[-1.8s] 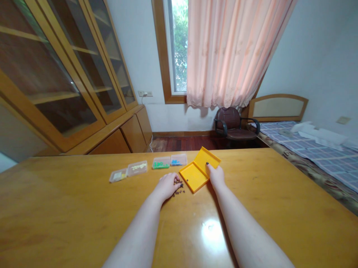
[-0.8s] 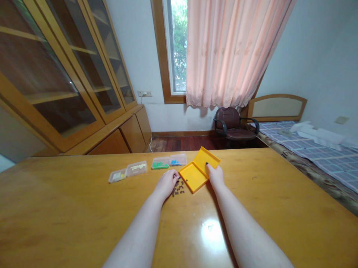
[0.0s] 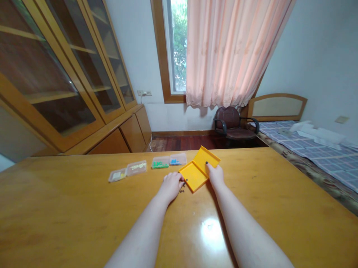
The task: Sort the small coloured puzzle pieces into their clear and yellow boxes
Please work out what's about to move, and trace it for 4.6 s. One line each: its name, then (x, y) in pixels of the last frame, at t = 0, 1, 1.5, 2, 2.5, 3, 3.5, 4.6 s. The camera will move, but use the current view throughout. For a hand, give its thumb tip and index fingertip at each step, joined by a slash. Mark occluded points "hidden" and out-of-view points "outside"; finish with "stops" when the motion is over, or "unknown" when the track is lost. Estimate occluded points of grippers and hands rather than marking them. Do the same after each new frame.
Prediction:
left hand: (183, 183)/(183, 181) (181, 180)/(182, 179) (181, 180)/(181, 181) (174, 177)/(175, 175) (177, 182)/(177, 182) (179, 182)/(178, 182) (180, 179)/(180, 174) (179, 179)/(180, 178)

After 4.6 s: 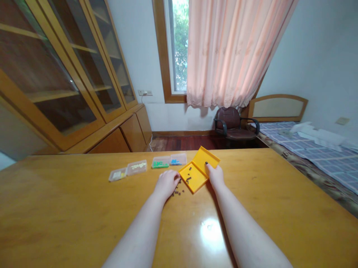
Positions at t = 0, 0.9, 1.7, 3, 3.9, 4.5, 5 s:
bunch of small brown puzzle pieces: (178, 190) (178, 190) (178, 190) (181, 184) (180, 182) (176, 190) (177, 186)
left hand: (179, 179)/(180, 178) (180, 174)/(183, 169) (181, 180)/(176, 166) (179, 180)/(180, 180) (181, 183)/(177, 182) (178, 175)/(178, 179) (181, 176)/(182, 173)

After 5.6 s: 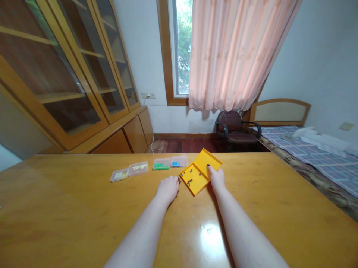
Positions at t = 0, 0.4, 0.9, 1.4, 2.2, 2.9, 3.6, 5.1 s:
bunch of small brown puzzle pieces: (178, 183) (176, 191) (176, 191) (176, 191) (177, 191) (176, 192) (178, 190) (178, 189)
left hand: (178, 181)/(176, 184) (180, 176)/(182, 173) (169, 177)/(166, 180) (174, 177)/(176, 176) (178, 182)/(178, 183) (179, 180)/(177, 173) (179, 182)/(179, 181) (179, 182)/(179, 182)

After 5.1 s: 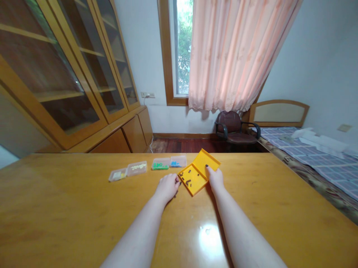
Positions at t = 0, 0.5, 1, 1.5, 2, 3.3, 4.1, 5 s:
left hand: (178, 183)/(178, 182) (178, 182)/(178, 183) (178, 181)/(177, 183) (179, 182)/(177, 183) (178, 178)/(178, 179) (175, 179)/(174, 181) (173, 181)/(167, 183) (172, 182)/(170, 184)

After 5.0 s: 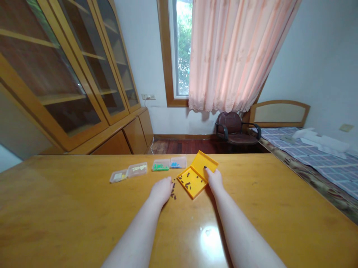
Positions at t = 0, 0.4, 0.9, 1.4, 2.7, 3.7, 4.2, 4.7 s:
bunch of small brown puzzle pieces: (173, 192) (173, 190) (173, 188) hidden (171, 183) hidden hidden hidden
left hand: (172, 183)/(170, 186) (185, 183)/(186, 176) (177, 195)/(172, 191) (179, 187)/(178, 188) (176, 188)/(176, 190) (179, 182)/(178, 185) (177, 177)/(177, 177) (181, 178)/(183, 177)

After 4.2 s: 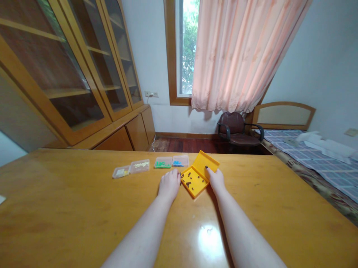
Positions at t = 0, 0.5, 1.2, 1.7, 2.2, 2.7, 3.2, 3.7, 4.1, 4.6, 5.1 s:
left hand: (179, 175)/(179, 175) (183, 176)/(185, 175) (175, 176)/(173, 174) (177, 183)/(174, 183) (184, 187)/(180, 176) (185, 189)/(187, 180) (182, 181)/(178, 179) (180, 176)/(178, 179) (176, 176)/(176, 171) (177, 178)/(178, 178) (180, 175)/(181, 168)

